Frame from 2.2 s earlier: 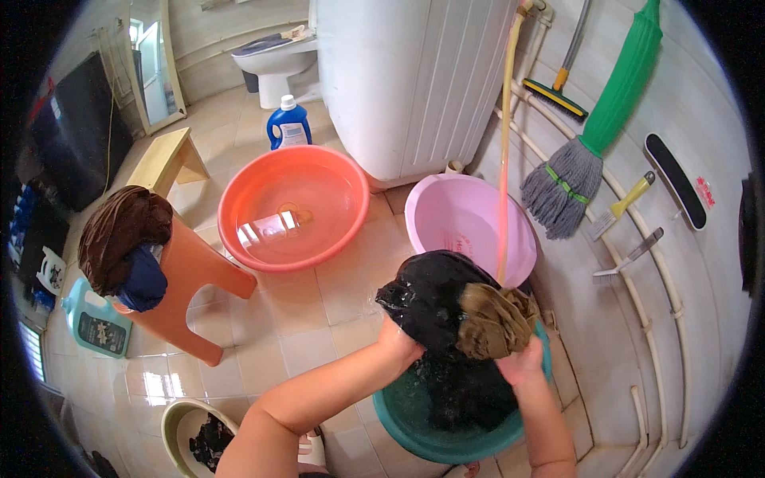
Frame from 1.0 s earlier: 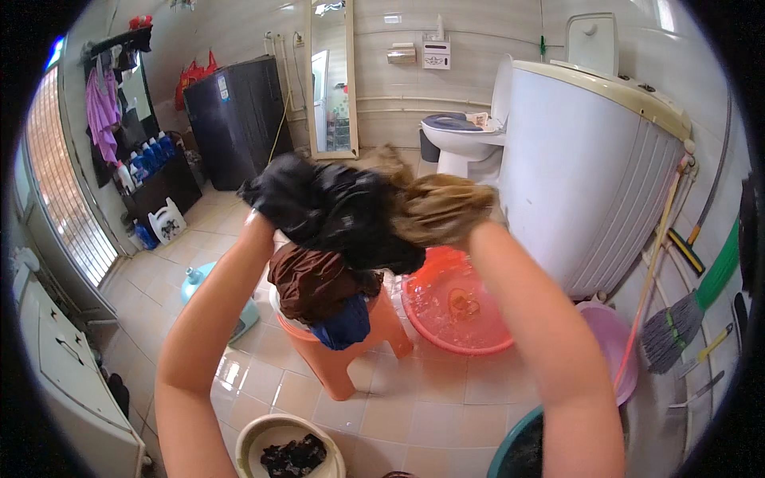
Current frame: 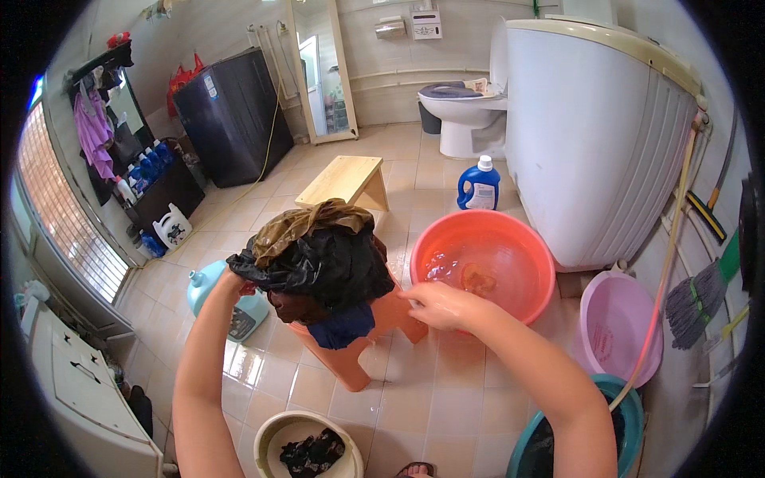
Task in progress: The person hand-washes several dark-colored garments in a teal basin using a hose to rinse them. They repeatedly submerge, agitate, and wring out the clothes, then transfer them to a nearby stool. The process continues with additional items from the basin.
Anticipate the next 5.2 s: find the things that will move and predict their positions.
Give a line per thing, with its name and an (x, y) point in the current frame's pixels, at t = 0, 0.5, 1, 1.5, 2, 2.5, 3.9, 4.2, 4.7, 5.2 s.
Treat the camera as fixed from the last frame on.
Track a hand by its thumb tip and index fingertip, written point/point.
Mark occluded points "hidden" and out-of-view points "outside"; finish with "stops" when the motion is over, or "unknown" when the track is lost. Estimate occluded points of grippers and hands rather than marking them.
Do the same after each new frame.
black garment: (325, 268) (315, 271) (337, 260) (323, 248) (375, 273) stops
bunch of wet black clothes: (540, 452) (540, 452) (540, 452) (540, 452) (540, 452) (563, 456) (558, 460) (554, 467) (631, 457) (609, 454)
left hand: (265, 250)/(265, 262) (211, 257)/(210, 243) (319, 239)/(306, 206) (305, 222)/(277, 198) (449, 225)/(457, 194) (543, 459)/(566, 426) (534, 464)/(559, 432) (524, 466)/(537, 451) (581, 415)/(572, 419) (546, 444)/(560, 420)
right hand: (416, 310)/(402, 295) (411, 352)/(400, 311) (466, 356)/(462, 323) (544, 381)/(544, 359) (606, 428)/(605, 417) (555, 471)/(575, 446) outside/(540, 474) (545, 476)/(549, 468) (636, 452)/(634, 444) (609, 454)/(614, 448)

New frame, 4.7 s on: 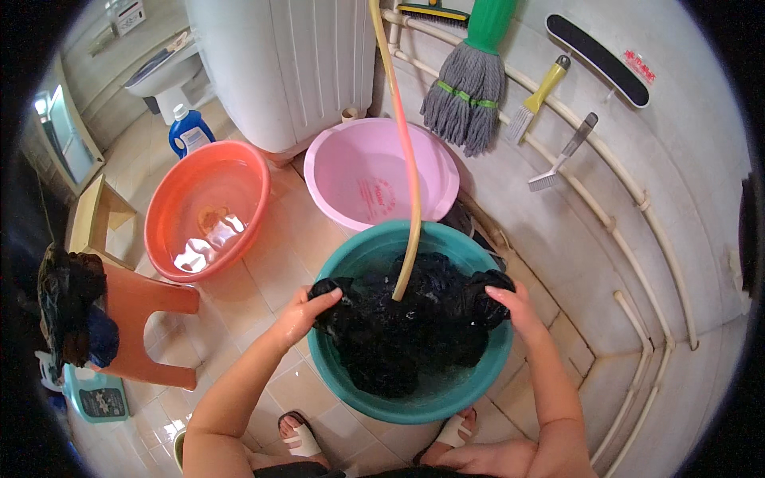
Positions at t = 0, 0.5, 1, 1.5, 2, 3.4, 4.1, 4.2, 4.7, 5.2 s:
navy blue garment: (428, 284) (428, 284) (428, 284) (428, 284) (443, 277) (447, 264) (400, 288) (394, 279) (399, 306) (385, 313)
bunch of wet black clothes: (400, 341) (401, 330) (402, 339) (396, 325) (432, 316) stops
left hand: (341, 294)/(347, 300) (370, 332)/(366, 299) (369, 356)/(368, 344) (371, 305)/(365, 295) (373, 327)/(377, 318) (390, 300)/(385, 274) (373, 302)/(382, 304) (374, 298)/(387, 300) (384, 322)/(386, 321) (382, 304)/(398, 309)
right hand: (487, 291)/(482, 281) (455, 307)/(464, 294) (420, 339)/(410, 307) (413, 333)/(419, 312) (413, 322)/(415, 309) (415, 267)/(409, 259) (403, 314)/(417, 297) (380, 326)/(389, 314) (401, 307)/(409, 312) (398, 323)/(409, 314)

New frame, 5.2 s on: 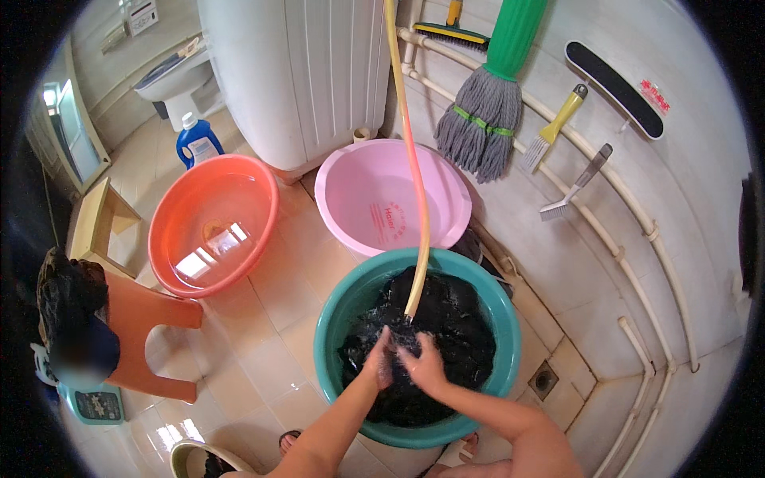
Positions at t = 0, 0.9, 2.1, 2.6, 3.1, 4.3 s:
navy blue garment: (400, 353) (409, 356) (464, 333) (409, 359) (391, 352) (399, 345)
left hand: (388, 330)/(404, 334) (391, 349)/(379, 352) (392, 352)/(386, 360) (398, 362)/(394, 347) (380, 327)/(389, 329) (389, 341)/(393, 351)
right hand: (404, 349)/(415, 340) (431, 341)/(428, 344) (527, 309)/(533, 299) (409, 360)/(412, 355) (370, 369)/(380, 363) (409, 334)/(420, 343)

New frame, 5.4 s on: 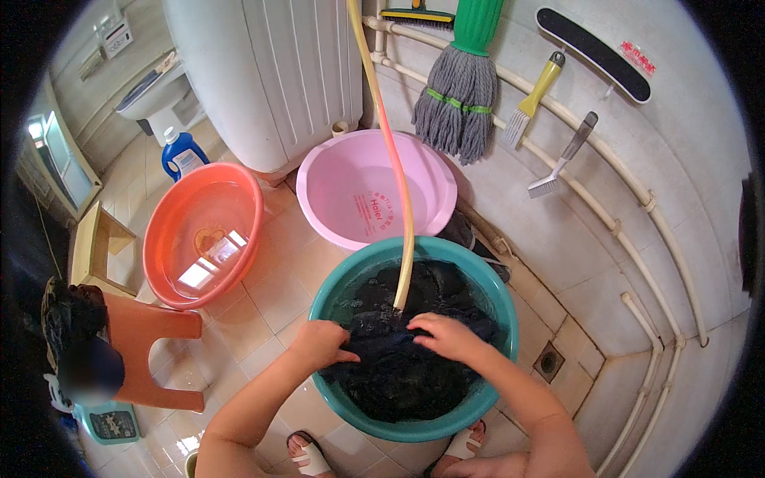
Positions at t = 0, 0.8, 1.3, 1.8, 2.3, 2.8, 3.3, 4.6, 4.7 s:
navy blue garment: (388, 341) (466, 313) (595, 174) (475, 274) (394, 333) (378, 335) (433, 340) (552, 121) (577, 41)
left hand: (356, 355)/(342, 345) (380, 334)/(369, 317) (433, 56)/(424, 43) (399, 325)/(395, 308) (387, 373)/(383, 361) (402, 404)/(408, 394) (399, 360)/(405, 345) unknown
right hand: (422, 342)/(417, 329) (583, 281)/(578, 241) unknown

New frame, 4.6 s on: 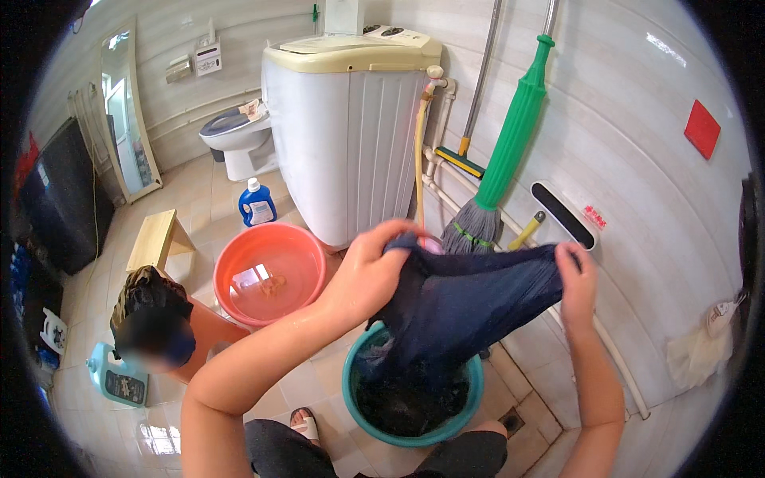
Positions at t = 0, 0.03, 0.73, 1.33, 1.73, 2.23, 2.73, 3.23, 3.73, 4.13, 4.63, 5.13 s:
navy blue garment: (460, 305) (462, 298) (403, 369) (395, 391) (406, 386) (402, 387) (394, 394) (388, 381) (392, 395) (398, 379) (394, 396) (411, 396)
left hand: (400, 250)/(419, 240) (406, 239)/(428, 228) (413, 407)/(419, 389) (394, 410)/(390, 401) (392, 382)/(411, 413) (379, 379)/(378, 388) (387, 372)/(402, 380) (394, 380)/(392, 384) (389, 374)/(402, 382) (419, 383)/(419, 389) (409, 410)/(406, 413) (387, 374)/(391, 383)
right hand: (560, 251)/(557, 249) (570, 240)/(566, 238) (405, 380)/(416, 365) (393, 401)/(395, 396) (419, 372)/(410, 367) (420, 387)/(428, 382) (390, 390)/(392, 390) (414, 371)/(414, 381) (383, 395)/(388, 393) (422, 382)/(428, 389) (405, 404)/(410, 386) (425, 398)/(419, 384)

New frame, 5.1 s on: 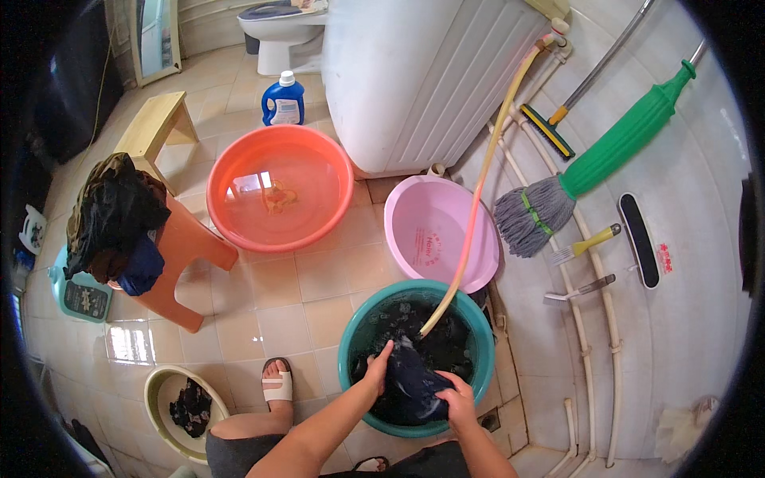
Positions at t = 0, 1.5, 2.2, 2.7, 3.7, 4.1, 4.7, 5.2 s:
navy blue garment: (415, 380) (407, 368) (438, 368) (406, 349) (414, 325) (424, 324) (417, 308) (432, 303)
yellow-orange rubber hose: (479, 191) (479, 191) (479, 191) (479, 191) (498, 173) (507, 177) stops
left hand: (390, 343)/(388, 351) (393, 365)/(390, 335) (420, 394)/(422, 372) (398, 363)/(392, 345) (420, 339)/(409, 314) (431, 330)/(421, 318) (420, 292)/(417, 287) (441, 319)/(431, 300)
right hand: (439, 394)/(434, 374) (423, 364)/(426, 365) (467, 363)/(458, 354) (435, 333)/(427, 336) (483, 286)/(480, 290) (493, 283)/(491, 290) (490, 278)/(488, 282) (491, 281)/(489, 284)

